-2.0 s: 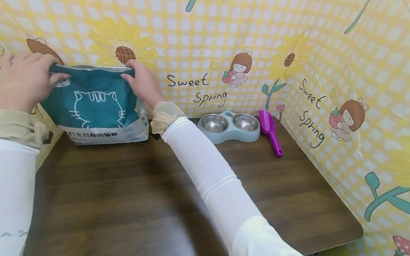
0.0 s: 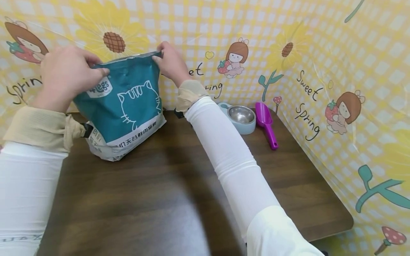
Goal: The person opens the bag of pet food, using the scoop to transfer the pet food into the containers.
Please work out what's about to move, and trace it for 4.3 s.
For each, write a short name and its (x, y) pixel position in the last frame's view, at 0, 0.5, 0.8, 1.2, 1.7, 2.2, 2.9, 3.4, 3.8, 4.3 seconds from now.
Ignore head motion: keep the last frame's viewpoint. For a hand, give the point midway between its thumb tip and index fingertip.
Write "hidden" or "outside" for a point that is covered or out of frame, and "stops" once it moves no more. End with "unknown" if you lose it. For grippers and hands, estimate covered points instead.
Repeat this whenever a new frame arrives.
left hand: (100, 68) (106, 70) (107, 69) (104, 69) (102, 73) (98, 75) (96, 69) (95, 72) (95, 70) (89, 69)
right hand: (148, 56) (131, 67) (122, 70) (121, 69) (122, 70) (124, 71) (125, 70) (128, 72) (116, 78) (125, 76)

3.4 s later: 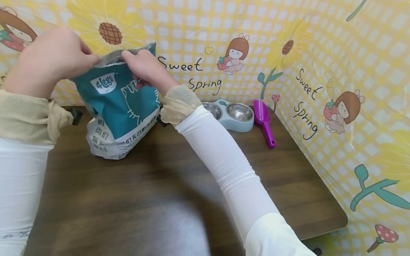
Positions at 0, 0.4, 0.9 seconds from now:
right hand: (125, 65) (112, 71) (121, 69)

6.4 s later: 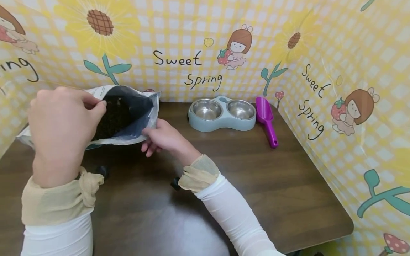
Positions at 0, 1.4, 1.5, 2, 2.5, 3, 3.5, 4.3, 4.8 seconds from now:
left hand: (95, 103) (95, 107) (94, 107) (77, 110) (79, 110) (81, 111) (86, 112) (96, 112) (96, 112)
right hand: (136, 134) (126, 155) (130, 153) (119, 157) (120, 156) (131, 152) (243, 101) (262, 134) (263, 135)

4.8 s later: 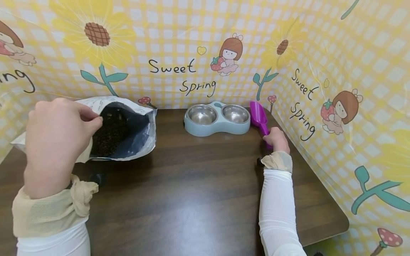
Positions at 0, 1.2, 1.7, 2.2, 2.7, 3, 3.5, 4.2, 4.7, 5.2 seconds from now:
purple plastic scoop: (261, 123) (267, 115) (250, 104) (229, 110) (202, 121) (183, 127) (145, 141) (134, 143) (127, 147) (128, 146)
right hand: (258, 137) (264, 123) (256, 115) (240, 117) (219, 125) (200, 132) (160, 142) (146, 143) (138, 146) (137, 146)

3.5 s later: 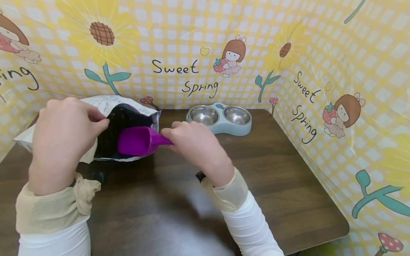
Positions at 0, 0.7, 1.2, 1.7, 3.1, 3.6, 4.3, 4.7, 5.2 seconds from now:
purple plastic scoop: (149, 141) (137, 142) (131, 146) (131, 146) (131, 145) (134, 143) (136, 143) (140, 143) (142, 144)
right hand: (163, 142) (149, 142) (141, 146) (140, 145) (138, 150) (142, 148) (148, 146) (153, 146) (156, 150)

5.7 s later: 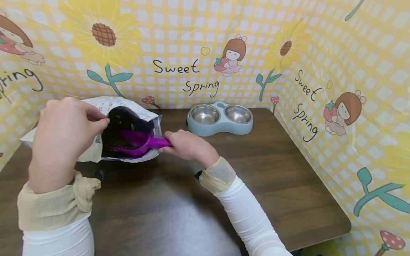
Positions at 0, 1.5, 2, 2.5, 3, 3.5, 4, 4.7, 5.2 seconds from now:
purple plastic scoop: (144, 143) (142, 138) (146, 137) (148, 136) (155, 135) (174, 133) (204, 126) (226, 110) (226, 112)
right hand: (159, 149) (159, 140) (162, 141) (164, 141) (173, 139) (191, 136) (217, 130) (232, 119) (229, 118)

